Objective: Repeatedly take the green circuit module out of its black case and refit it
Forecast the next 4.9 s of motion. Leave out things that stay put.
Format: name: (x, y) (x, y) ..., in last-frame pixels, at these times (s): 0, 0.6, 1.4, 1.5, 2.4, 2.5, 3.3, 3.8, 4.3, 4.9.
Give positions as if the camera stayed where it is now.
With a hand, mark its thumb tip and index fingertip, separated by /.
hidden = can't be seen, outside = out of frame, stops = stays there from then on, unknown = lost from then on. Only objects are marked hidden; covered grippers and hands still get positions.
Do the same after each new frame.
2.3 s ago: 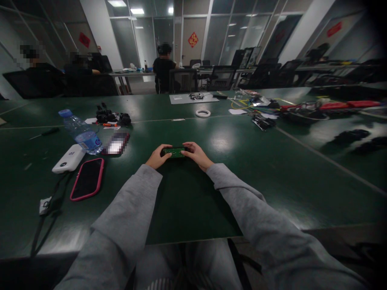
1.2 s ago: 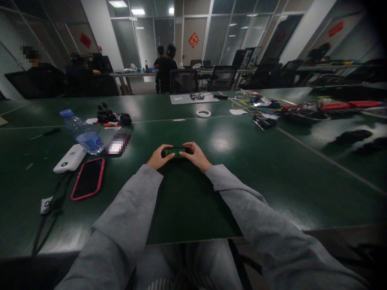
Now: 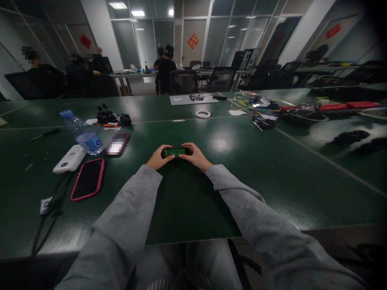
black case: (184, 150) (183, 150) (182, 150) (181, 150) (178, 152) (178, 152) (178, 153) (177, 151) (170, 150) (170, 152)
left hand: (174, 156)/(172, 148) (174, 157)/(172, 148) (173, 161)/(173, 148) (173, 161)/(174, 148) (173, 159)/(173, 147) (173, 159)/(173, 147) (174, 159)/(172, 149) (174, 157)/(168, 141) (159, 140)/(176, 145) (160, 140)/(176, 145)
right hand: (180, 156)/(183, 146) (181, 159)/(182, 146) (182, 159)/(182, 146) (182, 160)/(182, 146) (182, 160)/(181, 147) (182, 160)/(180, 147) (182, 161)/(181, 148) (182, 157)/(182, 145) (178, 158)/(171, 149) (172, 161)/(176, 142)

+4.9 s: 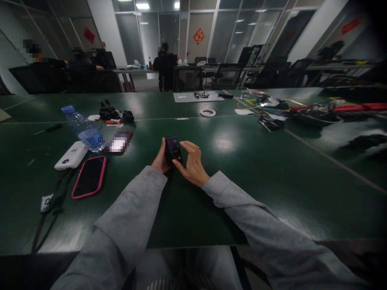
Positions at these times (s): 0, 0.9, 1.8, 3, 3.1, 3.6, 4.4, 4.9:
black case: (174, 152) (174, 152) (176, 148) (186, 146) (187, 146) (177, 146) (175, 149) (176, 149)
left hand: (164, 139)/(180, 144) (160, 139)/(178, 143) (167, 140)/(176, 140) (159, 140)/(171, 141) (159, 140)/(171, 141) (163, 140)/(175, 141) (168, 140)/(180, 142) (167, 140)/(181, 140)
right hand: (176, 162)/(181, 142) (174, 162)/(178, 146) (184, 152)/(185, 141) (197, 145)/(193, 144) (197, 145)/(193, 144) (187, 150)/(184, 143) (182, 153)/(180, 144) (177, 157)/(180, 145)

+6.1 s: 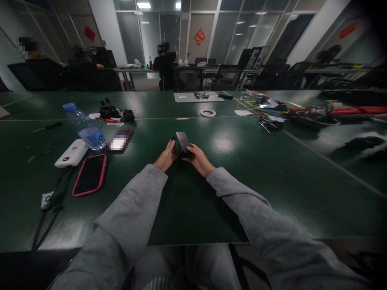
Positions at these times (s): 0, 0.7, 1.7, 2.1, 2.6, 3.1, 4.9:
green circuit module: (177, 146) (172, 150) (171, 148) stops
left hand: (175, 141)/(179, 136) (167, 138)/(180, 140) (162, 137)/(175, 141) (162, 137)/(175, 141) (161, 137)/(174, 141) stops
right hand: (188, 147)/(186, 144) (180, 154)/(184, 143) (196, 143)/(195, 147) (190, 145)/(187, 146) (190, 146)/(188, 142) (190, 148)/(189, 141) unknown

